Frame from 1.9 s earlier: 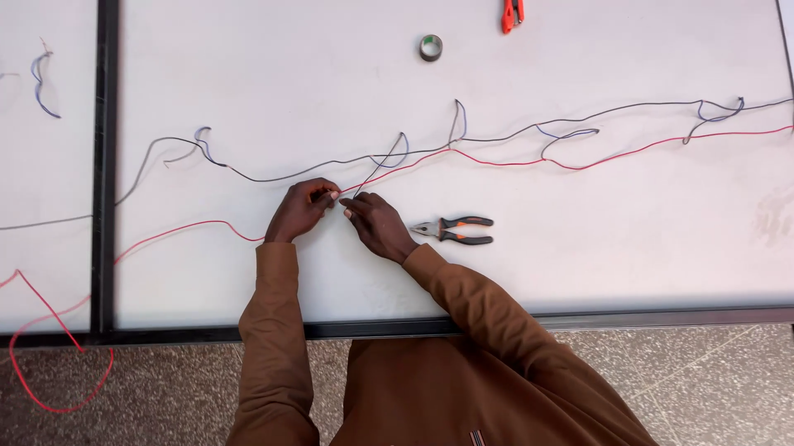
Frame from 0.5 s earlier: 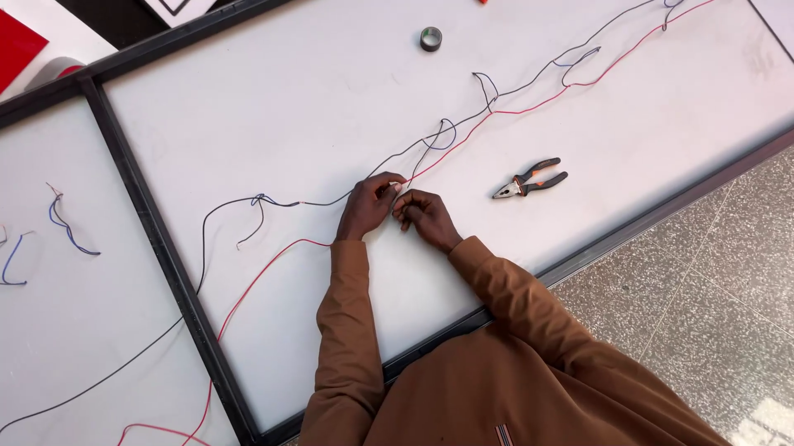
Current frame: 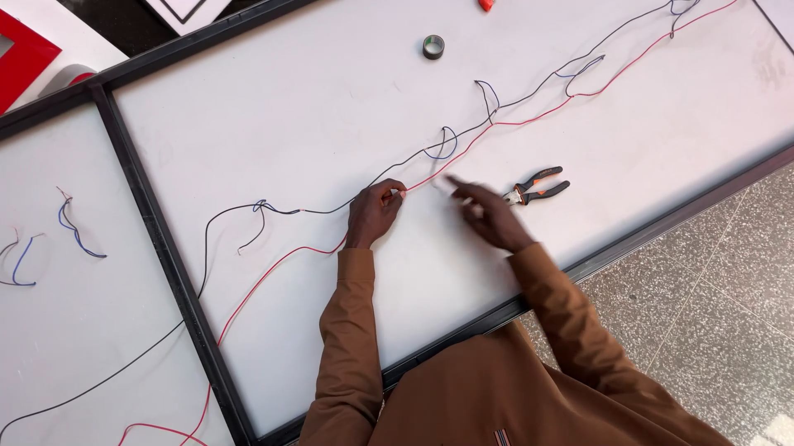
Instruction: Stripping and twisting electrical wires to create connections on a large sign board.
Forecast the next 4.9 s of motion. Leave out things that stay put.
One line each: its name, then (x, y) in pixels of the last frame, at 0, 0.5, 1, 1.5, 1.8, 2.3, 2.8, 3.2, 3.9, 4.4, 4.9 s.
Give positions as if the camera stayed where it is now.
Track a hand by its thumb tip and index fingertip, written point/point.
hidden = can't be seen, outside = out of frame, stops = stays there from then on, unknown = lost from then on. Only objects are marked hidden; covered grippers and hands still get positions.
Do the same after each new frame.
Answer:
pliers with black and orange handles: (533, 190) (509, 208) (430, 231) (424, 217) (420, 213) (419, 203) (421, 208) (412, 187) (421, 186) (412, 192) (425, 187)
long red wire: (406, 191) (404, 189) (404, 184) (407, 181) (399, 179) (410, 185) (400, 191) (402, 175) (407, 179) (404, 183) (413, 183)
left hand: (401, 194)/(404, 195) (399, 194)/(406, 191) (398, 189)/(402, 186) (401, 187)/(405, 185) (393, 185)/(398, 182) (402, 194)/(404, 190) (379, 198)/(385, 185) (355, 166)/(365, 154) (361, 167)/(374, 160) (365, 170)/(381, 165) (368, 175)/(385, 169)
right hand: (464, 206)/(450, 186) (518, 221)/(510, 191) (437, 248)/(411, 223) (431, 241)/(412, 206) (424, 239)/(408, 201) (411, 216)/(403, 197) (411, 221)/(404, 200) (407, 208)/(400, 193) (411, 204)/(407, 187) (411, 214)/(398, 195) (414, 212)/(411, 189)

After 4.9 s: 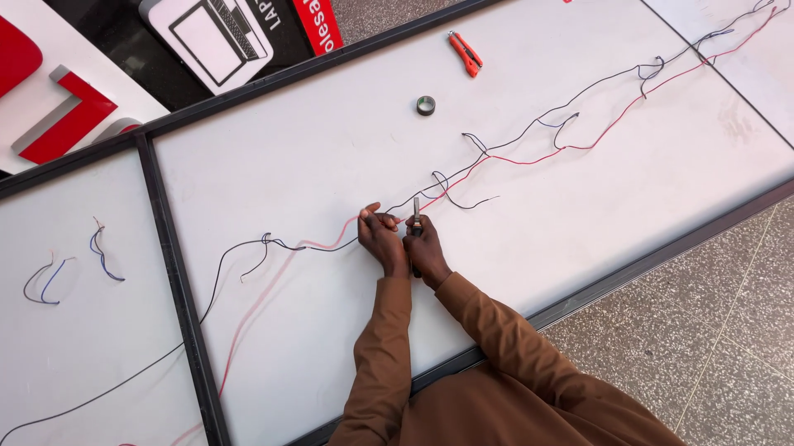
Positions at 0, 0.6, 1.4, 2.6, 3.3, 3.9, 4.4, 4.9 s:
pliers with black and orange handles: (417, 224) (415, 235) (434, 242) (443, 285) stops
long red wire: (406, 221) (411, 223) (421, 229) (419, 225) (418, 225) (435, 227) (432, 232) (430, 233)
left hand: (364, 212)/(379, 207) (405, 229)/(406, 230) (414, 233)/(415, 235) (418, 227)/(420, 230) (416, 227)/(418, 230) (431, 231)/(434, 231) (427, 235)/(438, 232) (426, 238)/(423, 228)
right hand: (406, 247)/(405, 226) (410, 252)/(405, 234) (448, 270)/(431, 233) (481, 225)/(474, 220) (478, 206)/(494, 195) (447, 232)/(445, 229) (437, 239)/(431, 238) (438, 223)/(434, 222)

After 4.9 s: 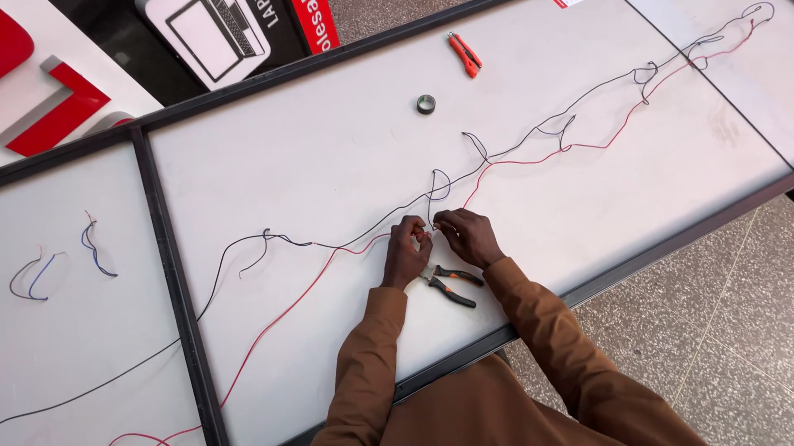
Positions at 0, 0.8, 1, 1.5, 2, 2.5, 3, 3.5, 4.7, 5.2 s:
right hand: (440, 223)/(436, 221) (437, 218)/(429, 213) (438, 218)/(437, 216) (443, 225)/(441, 217) (433, 238)/(433, 236) (436, 228)/(434, 232) (432, 236)/(432, 237) (441, 227)/(439, 225) (428, 232)/(425, 230) (434, 236)/(431, 229)

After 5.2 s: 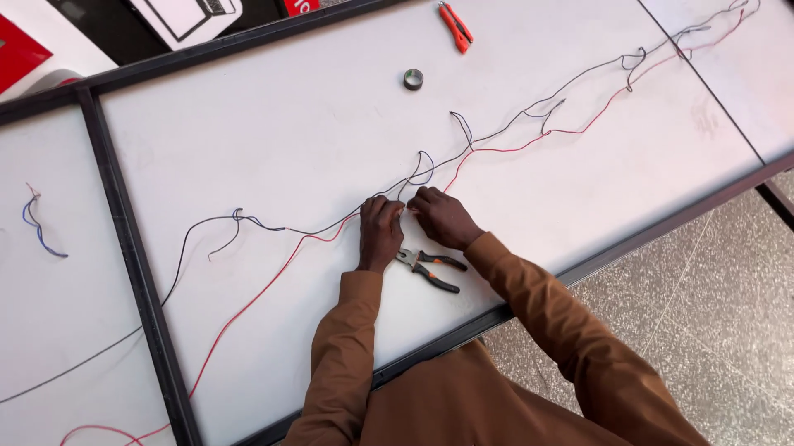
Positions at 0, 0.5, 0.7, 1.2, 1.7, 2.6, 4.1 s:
right hand: (417, 217)/(414, 209) (411, 208)/(420, 212) (408, 194)/(412, 208) (412, 210)/(405, 207) (414, 211)/(413, 202) (409, 204)/(412, 213) (411, 210)/(413, 212)

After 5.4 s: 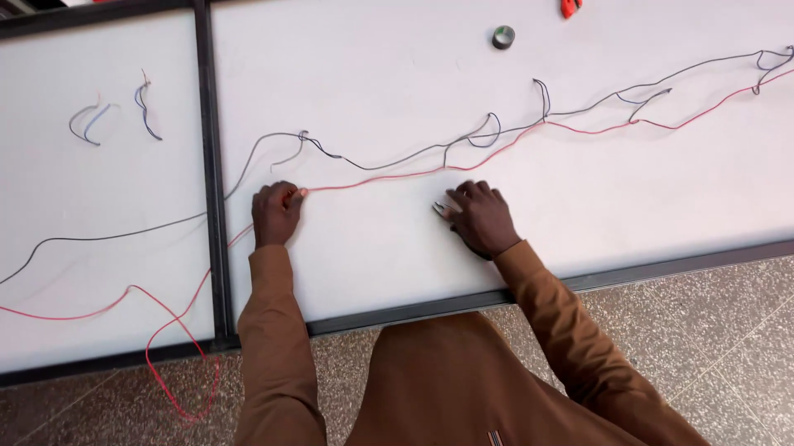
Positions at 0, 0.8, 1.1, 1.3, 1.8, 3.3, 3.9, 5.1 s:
pliers with black and orange handles: (452, 216) (435, 225) (368, 225) (317, 225) (289, 214) (280, 187) (287, 179) (286, 245)
long red wire: (372, 180) (362, 188) (343, 192) (296, 168) (280, 165) (268, 166) (279, 172) (265, 146)
left hand: (304, 189)/(297, 195) (302, 194)/(294, 195) (301, 199)/(298, 200) (263, 180)/(261, 173) (260, 172)/(262, 183) (233, 166)/(247, 153) (244, 158)/(252, 156) (255, 151)/(261, 154)
right hand: (446, 214)/(449, 193) (420, 238)/(416, 217) (358, 237)/(354, 217) (311, 243)/(306, 218) (282, 231)/(280, 203) (270, 191)/(269, 182) (276, 195)/(280, 179) (265, 208)/(267, 180)

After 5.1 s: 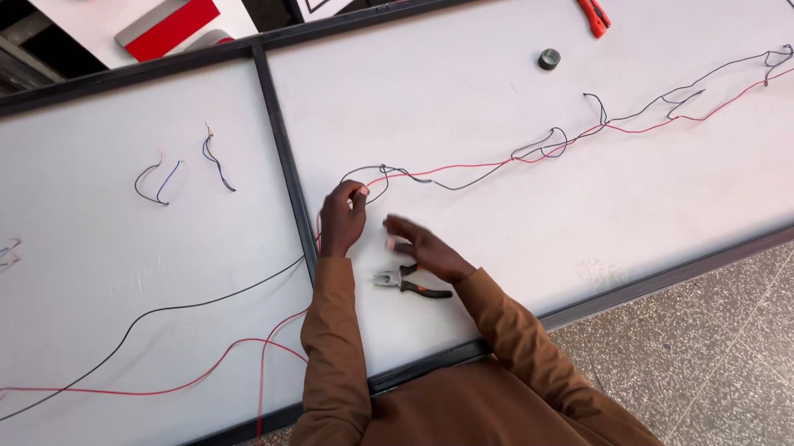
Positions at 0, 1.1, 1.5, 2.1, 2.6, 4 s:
long red wire: (371, 183) (407, 216) (406, 212) (409, 207) (414, 208) (403, 213)
left hand: (362, 190)/(367, 192) (398, 221)/(403, 217) (399, 217)/(405, 214) (410, 212)/(408, 211) (407, 208)/(415, 212) (402, 213)/(406, 212)
right hand: (396, 245)/(383, 217) (412, 222)/(409, 218) (410, 206)/(409, 207) (418, 199)/(415, 200) (415, 203)/(418, 216) (407, 227)/(405, 211)

